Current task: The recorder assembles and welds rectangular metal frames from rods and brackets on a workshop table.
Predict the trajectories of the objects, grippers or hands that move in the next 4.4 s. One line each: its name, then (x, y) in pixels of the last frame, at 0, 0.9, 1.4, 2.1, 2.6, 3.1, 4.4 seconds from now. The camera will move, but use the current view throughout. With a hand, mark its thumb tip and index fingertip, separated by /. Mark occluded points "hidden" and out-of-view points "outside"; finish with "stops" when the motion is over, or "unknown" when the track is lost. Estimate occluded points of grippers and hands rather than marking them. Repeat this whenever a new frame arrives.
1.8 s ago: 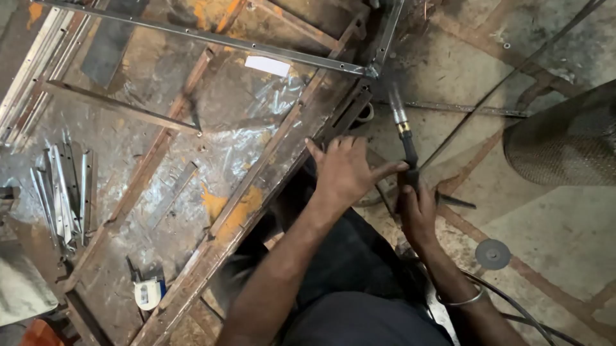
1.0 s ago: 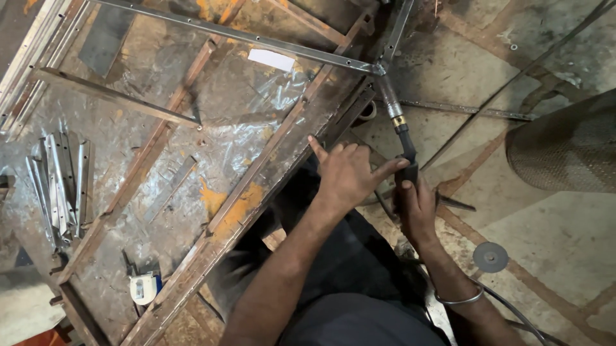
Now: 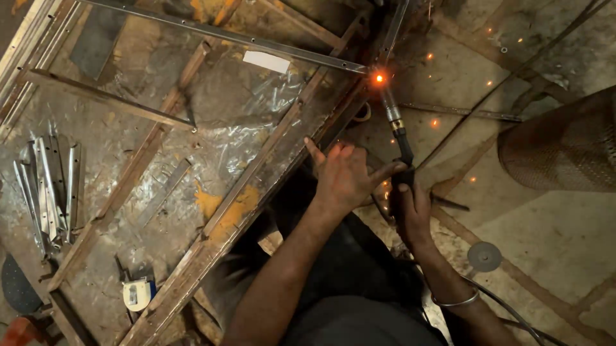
welding torch: (404, 151) (401, 148) (401, 149) (402, 150) (401, 148) (399, 150) (422, 148)
rectangular metal frame: (245, 39) (245, 39) (245, 39) (245, 39) (245, 39) (245, 39) outside
left hand: (400, 171)/(359, 173) (399, 168)/(362, 164) (398, 169)/(358, 169) (400, 169)/(359, 170) (398, 168)/(361, 166) (397, 169)/(359, 168) (295, 78)/(292, 54)
right hand: (404, 183)/(394, 176) (401, 181)/(390, 177) (401, 181)/(393, 164) (400, 183)/(394, 169) (399, 182)/(391, 170) (397, 181)/(388, 179) (420, 174)/(410, 160)

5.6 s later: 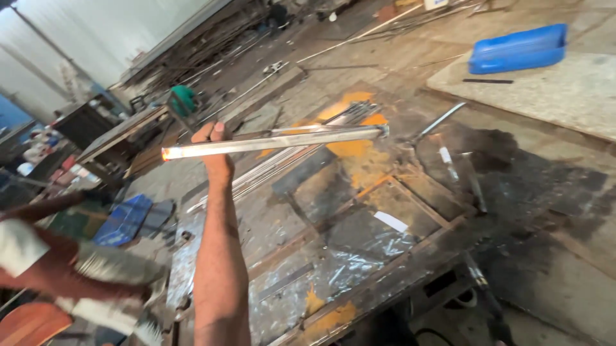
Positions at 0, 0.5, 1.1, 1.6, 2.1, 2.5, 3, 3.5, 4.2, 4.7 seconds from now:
welding torch: hidden hidden (514, 307) (472, 310) (460, 339) (453, 338) (438, 332) (384, 305) (386, 298) (382, 295)
rectangular metal frame: (279, 137) (232, 213) (244, 234) (270, 227) (285, 243) (277, 246) (281, 237) (275, 240) stops
left hand: (220, 122)/(224, 143) (177, 198)/(190, 211) (219, 260)/(210, 258) (240, 270)/(244, 270) (264, 269)/(260, 261) (311, 318)/(307, 302) (317, 281)/(309, 274) (340, 298)/(332, 299) (381, 311)/(374, 333) (379, 309)/(372, 331)

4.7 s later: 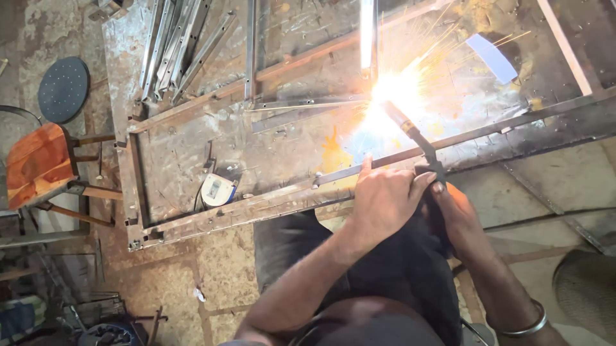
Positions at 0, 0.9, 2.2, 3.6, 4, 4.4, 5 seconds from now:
welding torch: (426, 148) (422, 144) (408, 144) (409, 133) (413, 134) (401, 136) (490, 121)
rectangular metal frame: (311, 53) (311, 53) (311, 53) outside outside outside outside
left hand: (433, 177)/(408, 191) (429, 173)/(404, 187) (413, 174)/(394, 189) (345, 112)/(330, 104) (345, 111)/(327, 111) (342, 109)/(326, 108) outside
right hand: (438, 184)/(422, 190) (434, 180)/(415, 178) (424, 180)/(411, 189) (410, 159)/(422, 162) (417, 163)/(422, 173) (404, 164)/(422, 159) (482, 178)/(473, 189)

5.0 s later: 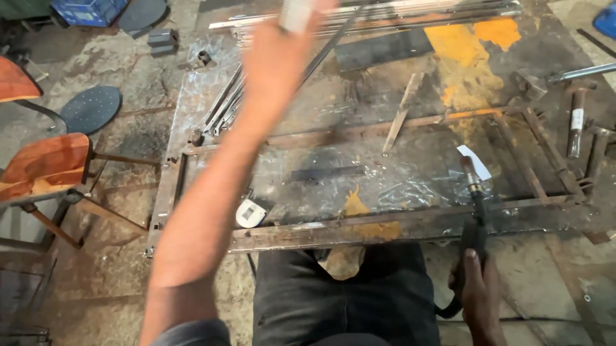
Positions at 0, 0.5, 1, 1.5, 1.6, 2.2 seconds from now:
welding torch: (477, 207) (431, 189) (305, 139) (291, 134) (316, 183) (324, 193)
rectangular metal frame: (322, 38) (236, 83) (274, 105) (274, 97) (274, 97) (257, 38)
left hand: (322, 12)/(304, 43) (79, 175)/(92, 198) (131, 237)/(133, 241) (167, 255)/(150, 246) (320, 128)/(287, 92) (227, 13)/(209, 21)
right hand: (472, 249)/(462, 259) (445, 231)/(440, 229) (307, 150)/(312, 160) (293, 152)/(295, 159) (295, 158)/(298, 165) (338, 212)/(338, 207)

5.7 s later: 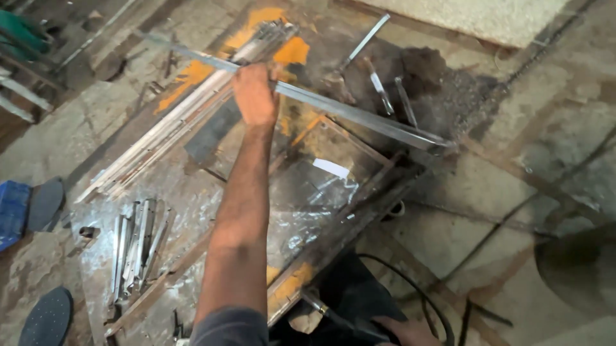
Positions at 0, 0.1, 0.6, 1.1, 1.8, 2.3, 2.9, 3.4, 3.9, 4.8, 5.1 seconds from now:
welding torch: hidden (338, 326) (356, 309) (437, 295) (430, 275) (430, 272) (429, 269) (427, 265) stops
rectangular metal frame: (303, 96) (299, 104) (310, 121) (314, 125) (310, 147) stops
left hand: (280, 77)/(270, 72) (276, 85)/(266, 87) (286, 153)/(286, 143) (300, 163)/(298, 148) (421, 288)/(384, 257) (431, 294)/(395, 297) (429, 290)/(400, 295) (425, 287)/(405, 285) (426, 288)/(403, 289) (422, 285)/(396, 289) (421, 287)/(395, 293)

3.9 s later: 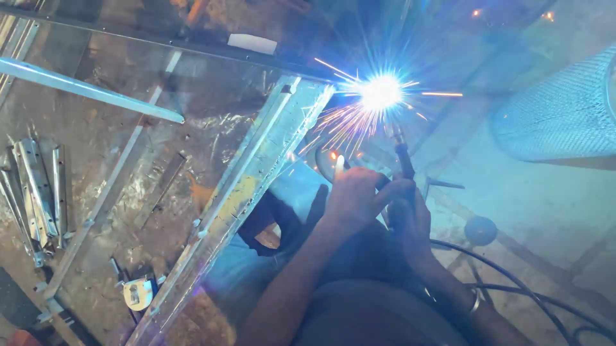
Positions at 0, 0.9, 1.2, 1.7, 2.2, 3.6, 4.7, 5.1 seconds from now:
welding torch: (404, 161) (402, 163) (401, 164) (400, 164) (413, 140) (423, 163) (392, 149) (392, 147)
rectangular metal frame: (221, 53) (221, 53) (221, 53) (221, 53) (227, 2) hidden (280, 47) (280, 47)
left hand: (408, 188)/(384, 194) (403, 186)/(377, 195) (402, 188)/(376, 199) (402, 189)/(379, 191) (330, 93)/(321, 70) unknown
right hand: (403, 196)/(395, 181) (402, 198)/(395, 180) (402, 200)/(392, 187) (400, 199)/(393, 187) (416, 159)/(406, 162) (426, 195)/(417, 192) (392, 183)/(384, 179) (390, 182)/(383, 170)

